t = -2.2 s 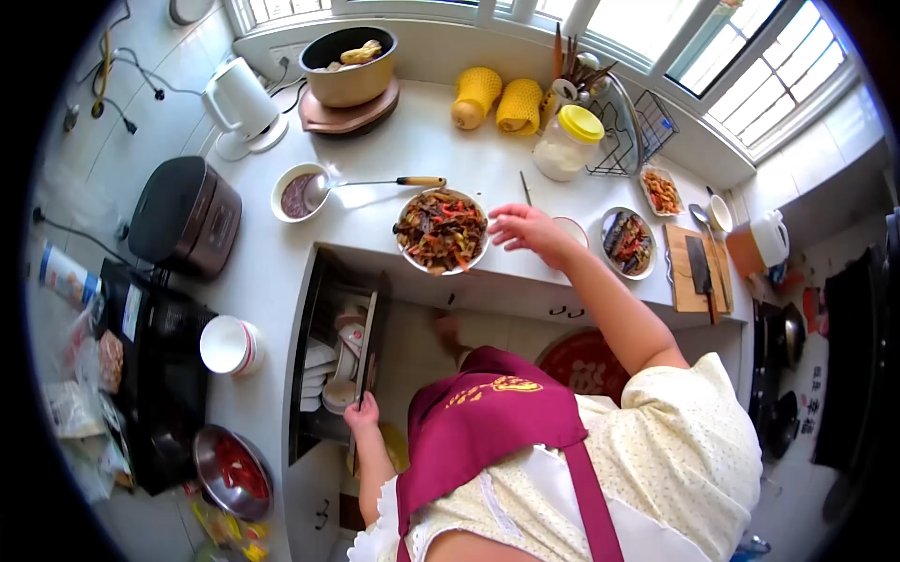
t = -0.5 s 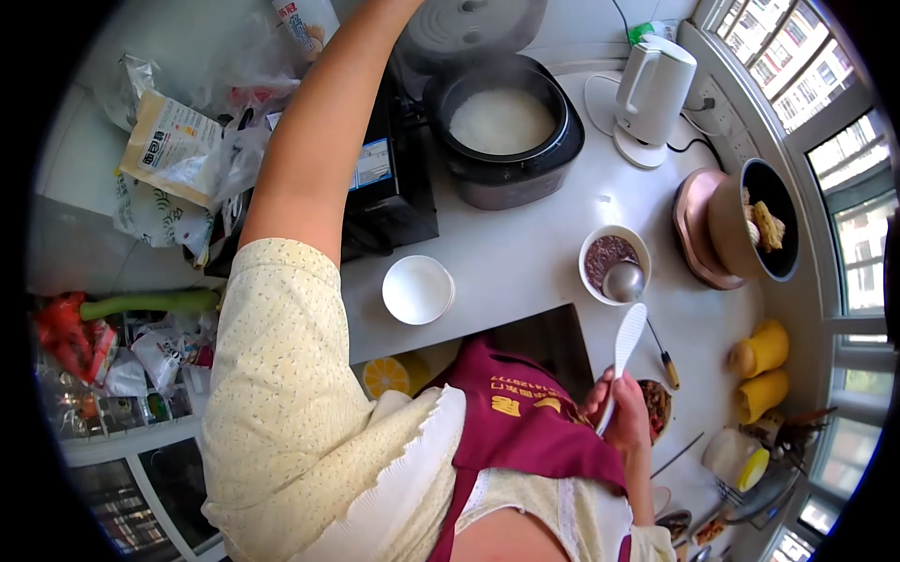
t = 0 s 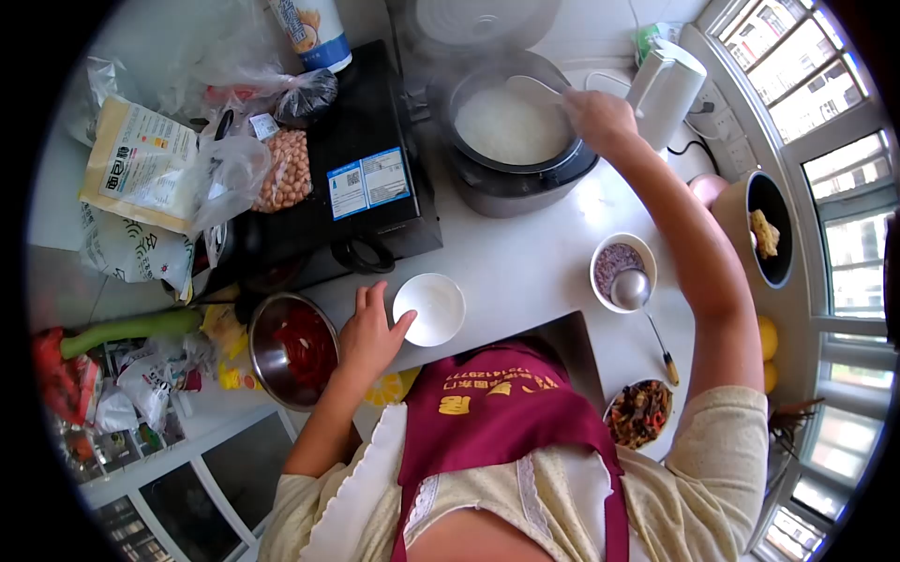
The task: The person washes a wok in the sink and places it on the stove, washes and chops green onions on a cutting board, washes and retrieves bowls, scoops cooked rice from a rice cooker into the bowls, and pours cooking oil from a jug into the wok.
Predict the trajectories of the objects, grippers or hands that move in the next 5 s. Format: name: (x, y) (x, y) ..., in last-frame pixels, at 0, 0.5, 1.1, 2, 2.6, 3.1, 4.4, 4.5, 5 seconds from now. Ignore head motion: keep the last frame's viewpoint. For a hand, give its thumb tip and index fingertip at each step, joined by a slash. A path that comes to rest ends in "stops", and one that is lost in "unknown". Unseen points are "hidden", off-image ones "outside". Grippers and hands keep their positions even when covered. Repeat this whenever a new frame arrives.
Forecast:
white rice paddle: (541, 93) (505, 116) (515, 114) (533, 85) (549, 61) (546, 77) (504, 102) (525, 90) (546, 59)
white rice bowl: (429, 309) (430, 306) (424, 286) (495, 227) (510, 116) (511, 151) (500, 172) (500, 156) (511, 119)
left hand: (404, 312)/(381, 284) (397, 304)/(398, 273) (401, 305)/(408, 266) (459, 237)/(456, 212) (496, 117)/(476, 121) (489, 170)/(471, 151) (480, 192)/(457, 178) (483, 173)/(460, 161) (498, 135)/(473, 130)
right hand: (579, 108)/(578, 106) (536, 128)/(535, 131) (541, 115)/(537, 117) (516, 134)/(525, 139) (583, 65)/(592, 71) (579, 84)/(583, 86) (523, 117)/(532, 115) (545, 99)/(553, 99) (595, 89)/(604, 86)

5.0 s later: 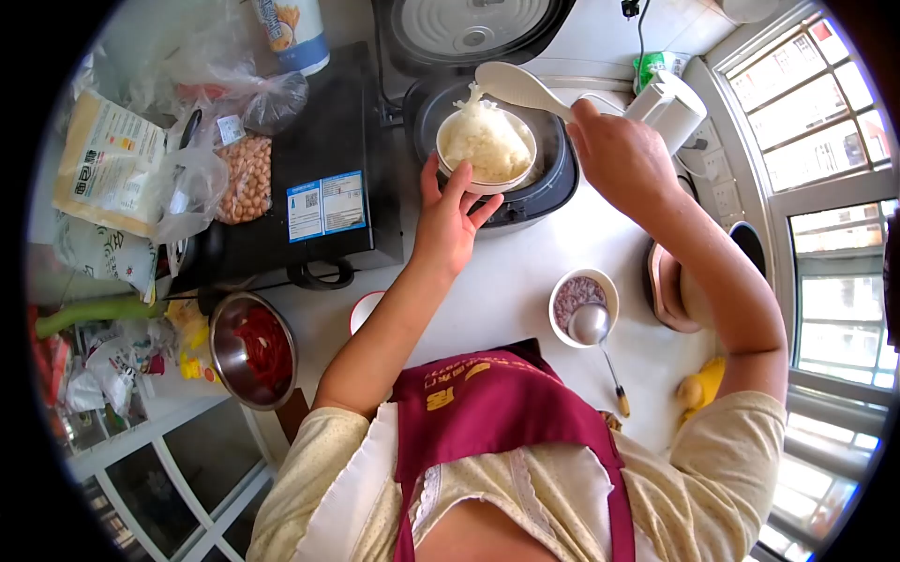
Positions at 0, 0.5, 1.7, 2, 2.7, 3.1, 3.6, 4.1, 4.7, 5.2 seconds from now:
white rice paddle: (532, 91) (519, 138) hidden hidden hidden (514, 99) (559, 104) (543, 101) (501, 112) (509, 145)
white rice bowl: (485, 149) (496, 165) (467, 252) (446, 254) (445, 230) (491, 141) (484, 139) (486, 150) (488, 164) (494, 163)
left hand: (467, 168)/(445, 154) (467, 189)/(451, 159) (392, 252)/(462, 228) (375, 257)/(444, 230) (382, 233)/(444, 213) (435, 136)/(487, 121) (424, 139)/(473, 117) (418, 147)/(470, 127) (417, 156)/(475, 142) (421, 161)/(479, 146)
right hand: (580, 132)/(590, 130) (576, 171)/(588, 165) (524, 115)/(524, 115) (517, 121)/(521, 120) (501, 138)/(504, 148) (572, 135)/(564, 111) (601, 170)/(599, 139) (589, 146)/(582, 125) (583, 152)/(551, 113) (575, 194)/(552, 158)

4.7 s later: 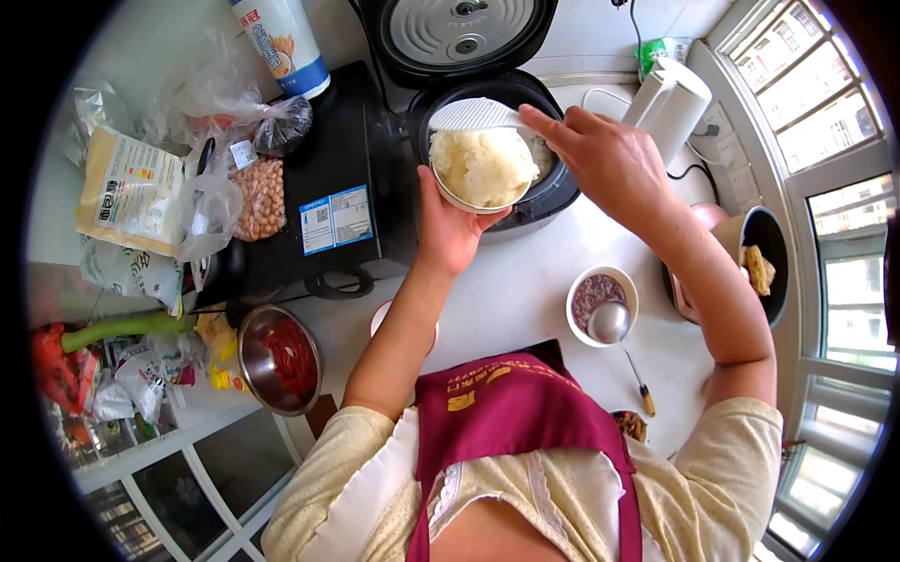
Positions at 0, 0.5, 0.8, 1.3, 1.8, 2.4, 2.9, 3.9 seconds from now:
white rice paddle: (492, 117) (506, 148) (547, 139) (523, 167) (529, 163) (532, 172) hidden hidden
white rice bowl: (481, 169) (484, 168) (488, 174) (498, 172) (506, 298) (507, 302) (504, 321) (504, 321)
left hand: (415, 167)/(473, 148) (419, 172)/(477, 152) (424, 178)/(486, 159) (440, 187)/(490, 159) (458, 283)/(504, 279) (477, 294)/(496, 296) (516, 418)/(520, 397) outside
right hand: (572, 148)/(535, 112) (571, 191)/(544, 158) (576, 190)/(568, 166) (547, 250)/(557, 197) (563, 159)/(562, 138) (567, 308)/(548, 295) (519, 510)/(521, 497) outside

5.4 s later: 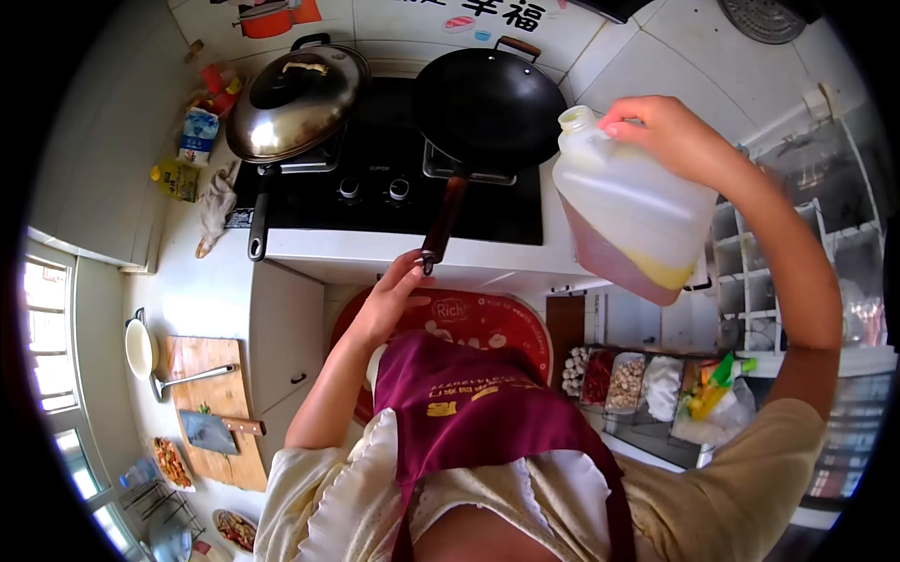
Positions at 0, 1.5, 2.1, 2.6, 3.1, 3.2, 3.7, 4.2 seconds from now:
plastic cooking oil jug: (633, 211) (615, 197) (628, 206) (521, 317) (379, 371) (366, 378) (357, 390) (356, 398)
small white jug cap: hidden hidden hidden hidden hidden hidden (115, 402) (233, 454)
left hand: (418, 265)/(424, 254) (387, 270)/(392, 263) (351, 309)/(345, 297) (184, 402)/(172, 399) (139, 433)/(133, 426) (144, 432)/(138, 426) (125, 396)/(113, 385) (303, 412)/(285, 385)
right hand: (615, 130)/(613, 133) (578, 120)/(575, 125) (682, 148)/(673, 131) (520, 323)/(524, 308) (350, 377)/(361, 378) (331, 384)/(342, 386) (323, 404)/(333, 394) (323, 426)/(334, 410)

